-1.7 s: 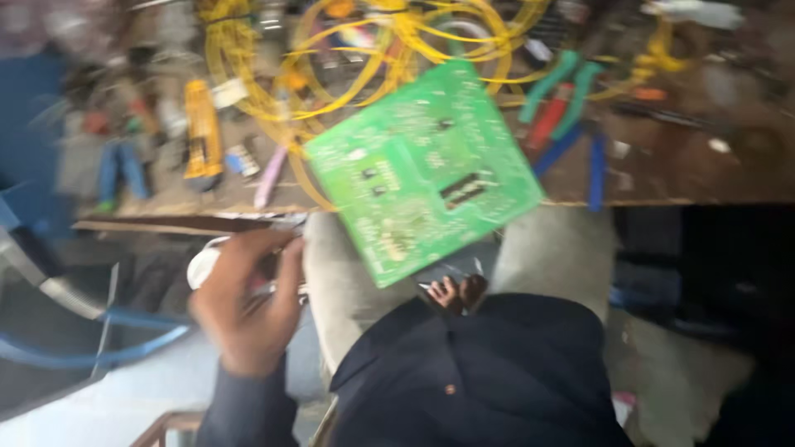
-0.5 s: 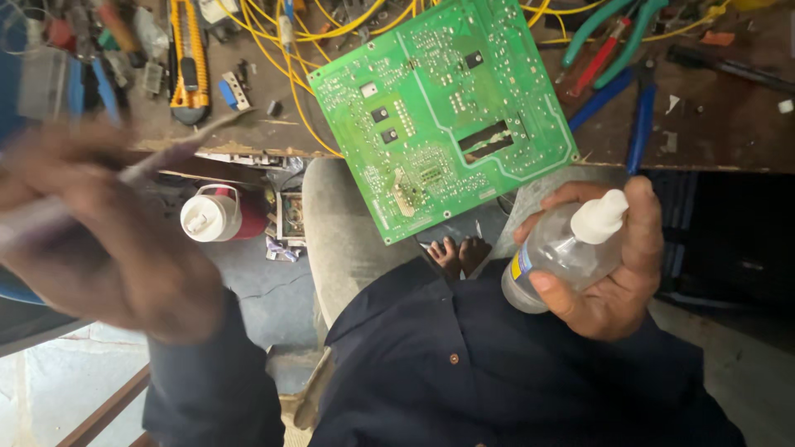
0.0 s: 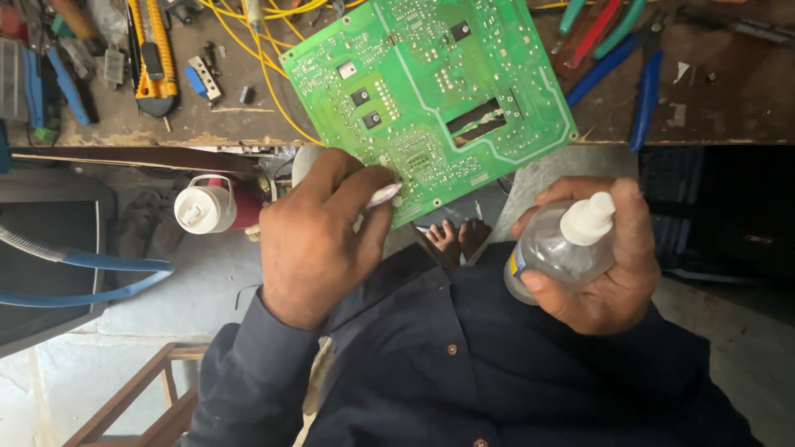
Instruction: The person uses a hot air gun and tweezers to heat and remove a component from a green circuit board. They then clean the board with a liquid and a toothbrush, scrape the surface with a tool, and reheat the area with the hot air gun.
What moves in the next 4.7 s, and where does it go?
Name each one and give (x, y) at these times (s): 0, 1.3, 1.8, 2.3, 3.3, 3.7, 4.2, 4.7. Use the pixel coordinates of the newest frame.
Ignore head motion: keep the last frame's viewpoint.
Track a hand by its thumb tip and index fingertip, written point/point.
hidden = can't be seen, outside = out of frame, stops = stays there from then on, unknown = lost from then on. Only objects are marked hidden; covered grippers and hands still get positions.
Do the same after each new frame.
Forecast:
pink and white toothbrush: (379, 197) (403, 204) (396, 189) (404, 226) (387, 188) (397, 187) (383, 211) (357, 195)
clear spray bottle: (559, 248) (569, 210) (567, 193) (530, 182) (486, 164) (487, 162) (480, 158) (435, 168)
left hand: (389, 200)/(390, 175) (415, 201)/(424, 149) (421, 178)/(428, 133) (450, 194)/(452, 159) (412, 161)/(394, 117) (417, 162)/(402, 113) (404, 162)/(390, 157) (361, 155)/(346, 142)
right hand: (531, 273)/(633, 184) (532, 239)/(614, 154) (532, 226)/(607, 143) (496, 224)/(552, 140) (466, 205)/(496, 122) (465, 202)/(496, 121) (469, 197)/(492, 123) (428, 195)/(447, 128)

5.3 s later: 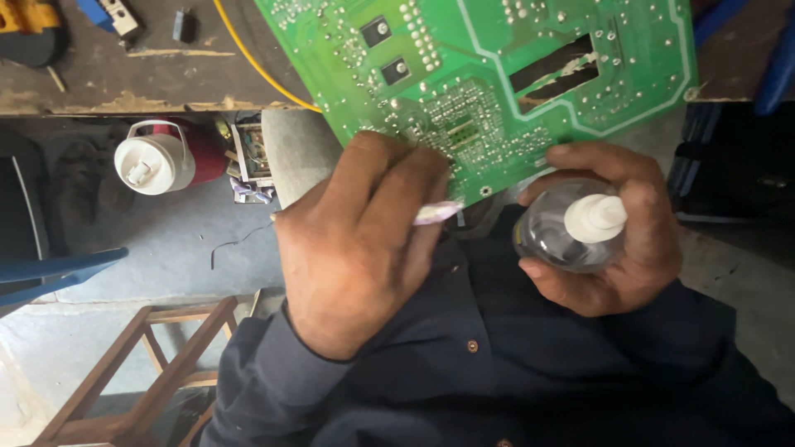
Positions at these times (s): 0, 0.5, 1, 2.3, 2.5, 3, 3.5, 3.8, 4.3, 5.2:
pink and white toothbrush: (434, 214) (312, 218) (281, 235) (326, 234) (331, 191) (373, 198) (392, 180) (377, 173) (421, 191) (490, 202)
clear spray bottle: (571, 226) (574, 204) (521, 219) (543, 227) (562, 221) (588, 215) (618, 217) (639, 216) (648, 208) (637, 195)
left hand: (438, 195)/(436, 152) (361, 179)/(346, 172) (313, 204)/(314, 203) (282, 252)/(295, 244) (290, 208)/(307, 204) (326, 192)/(338, 193) (348, 184)/(357, 183) (333, 188)/(353, 188) (378, 191)/(385, 200) (517, 190)/(499, 159)
right hand: (527, 265)/(648, 187) (533, 244)/(646, 162) (497, 250)/(577, 163) (511, 254)/(599, 194) (527, 248)/(617, 190) (549, 243)/(652, 181) (564, 250)/(681, 193) (582, 247)/(698, 188) (591, 243)/(713, 181) (584, 230)/(697, 166)

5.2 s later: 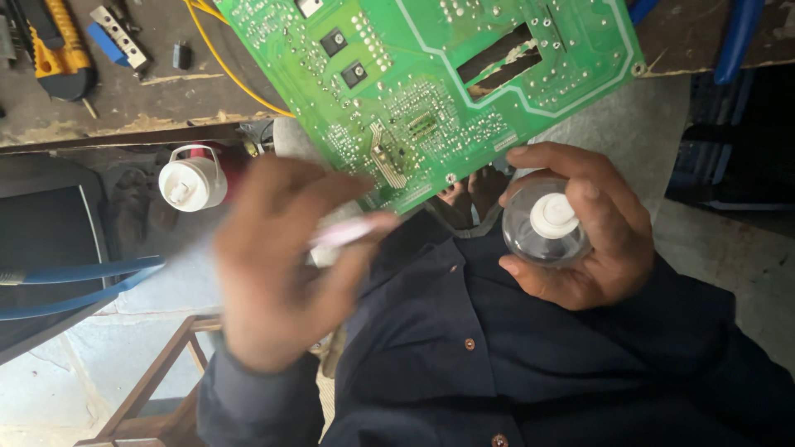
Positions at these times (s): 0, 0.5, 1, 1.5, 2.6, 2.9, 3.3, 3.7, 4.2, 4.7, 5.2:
pink and white toothbrush: (344, 232) (393, 213) (354, 213) (397, 179) (414, 293) (393, 315) (295, 308) (371, 304) (475, 299) (590, 294) (515, 239)
clear spray bottle: (545, 221) (554, 214) (548, 208) (551, 202) (516, 267) (440, 306) (332, 296) (332, 284) (398, 280) (661, 262) (715, 222)
left hand: (384, 217)/(351, 179) (404, 219)/(405, 142) (407, 212)/(377, 163) (388, 176)/(400, 118) (440, 289)/(417, 219) (408, 303)/(400, 239) (344, 291)/(303, 235) (370, 293)/(347, 228) (432, 288)/(388, 228) (620, 299)/(614, 225) (466, 257)/(495, 233)
right hand: (504, 262)/(590, 185) (508, 262)/(592, 180) (504, 254)/(582, 169) (500, 253)/(587, 160) (513, 322)/(554, 219) (456, 306)/(465, 265) (378, 153)/(366, 133) (361, 138)/(357, 138) outside (655, 307)/(716, 206) (680, 259)/(768, 140)

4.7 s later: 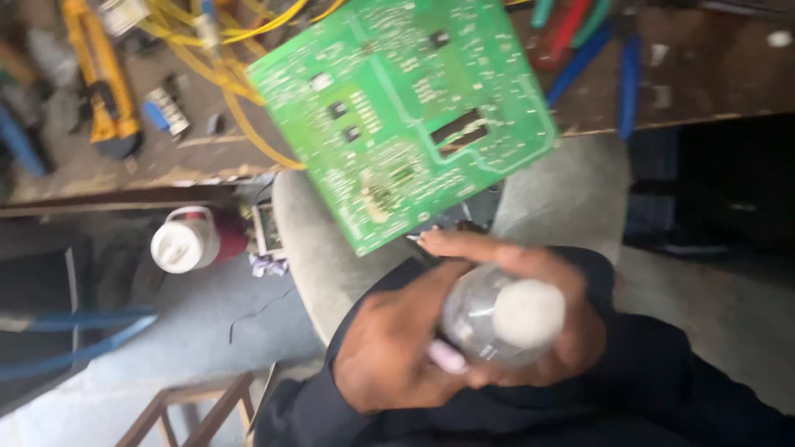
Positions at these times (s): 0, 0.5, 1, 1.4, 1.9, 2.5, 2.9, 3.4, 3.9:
pink and white toothbrush: (446, 358) (360, 295) (392, 276) (432, 263) (460, 266) (469, 264) (475, 260) (489, 267) (495, 266)
clear spray bottle: (497, 317) (556, 271) (523, 246) (521, 231) (532, 227) (535, 226) (549, 226) stops
left hand: (481, 363)/(464, 277) (288, 316)/(346, 290) (370, 293)/(380, 265) (433, 286)/(433, 266) (463, 294)/(467, 267) (477, 300)/(485, 269) (474, 295)/(482, 266) (493, 303)/(503, 275) (496, 304)/(508, 275)
right hand: (473, 371)/(513, 251) (541, 314)/(576, 184) (502, 278)/(514, 193) (493, 252)/(497, 168) (500, 239)/(511, 170) (507, 242)/(518, 168) (512, 241)/(522, 169) (513, 245)/(541, 174) (516, 250)/(541, 171)

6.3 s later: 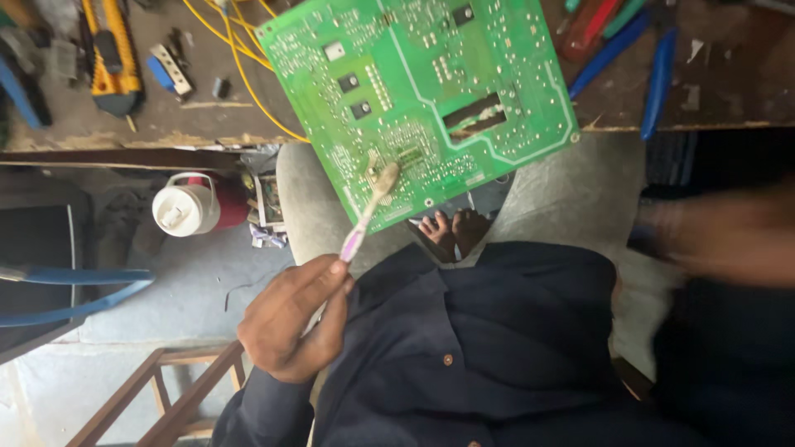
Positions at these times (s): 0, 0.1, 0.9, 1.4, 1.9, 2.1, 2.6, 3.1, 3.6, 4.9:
pink and white toothbrush: (349, 248) (336, 243) (313, 209) (310, 210) (308, 207) (277, 179) (267, 168) (280, 168) (301, 154) (276, 146)
green circuit board: (417, 92) (417, 92) (416, 82) (407, 81) (400, 79) (397, 77) (393, 70) (390, 68) (381, 58) (383, 39)
left hand: (333, 280)/(329, 263) (330, 271)/(320, 255) (283, 231)/(285, 220) (270, 222)/(269, 211) (272, 226)/(270, 217) (271, 209)/(267, 196) (272, 186)/(270, 168) (262, 177)/(263, 165) (258, 170)/(260, 155) (233, 175)/(235, 157)
right hand: (567, 189)/(625, 100) (523, 196)/(549, 115) (489, 138)/(484, 87) (474, 132)/(470, 87) (466, 135)/(464, 87) (464, 128)/(459, 79) (459, 119)/(459, 72) (460, 121)/(456, 66) (447, 101)/(448, 53) (445, 86)/(444, 35)

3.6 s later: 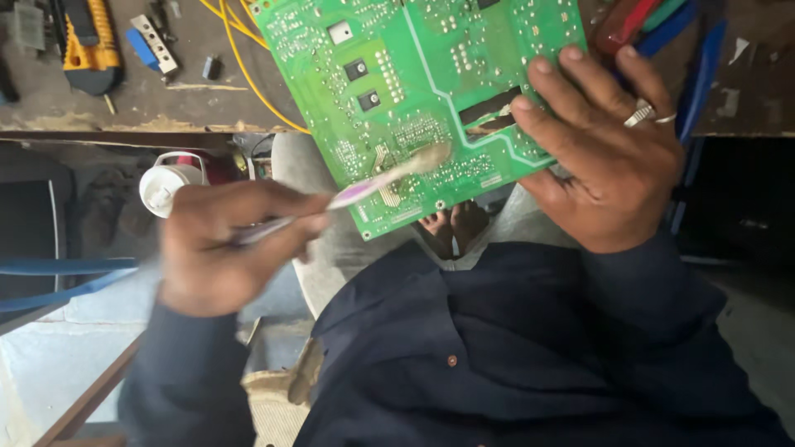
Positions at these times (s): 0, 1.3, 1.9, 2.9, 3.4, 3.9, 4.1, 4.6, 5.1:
pink and white toothbrush: (342, 200) (313, 187) (316, 179) (297, 143) (316, 154) (362, 173) (355, 169) (355, 173) (340, 158)
green circuit board: (426, 84) (418, 59) (414, 45) (428, 33) (433, 29) (437, 29) (438, 29) (429, 25) (422, 17)
left hand: (294, 218)/(297, 202) (265, 220)/(267, 201) (269, 202)/(271, 183) (278, 176)/(281, 154) (323, 175)/(329, 157) (325, 187)/(329, 171) (307, 178)/(309, 163) (303, 173)/(307, 160) (293, 164)/(293, 151)
right hand: (507, 147)/(518, 100) (504, 128)/(515, 79) (499, 111)/(508, 58) (515, 102)/(521, 52) (513, 104)/(523, 50) (517, 102)/(529, 50) (522, 105)/(532, 54) (520, 101)/(526, 48) (505, 95)/(516, 44)

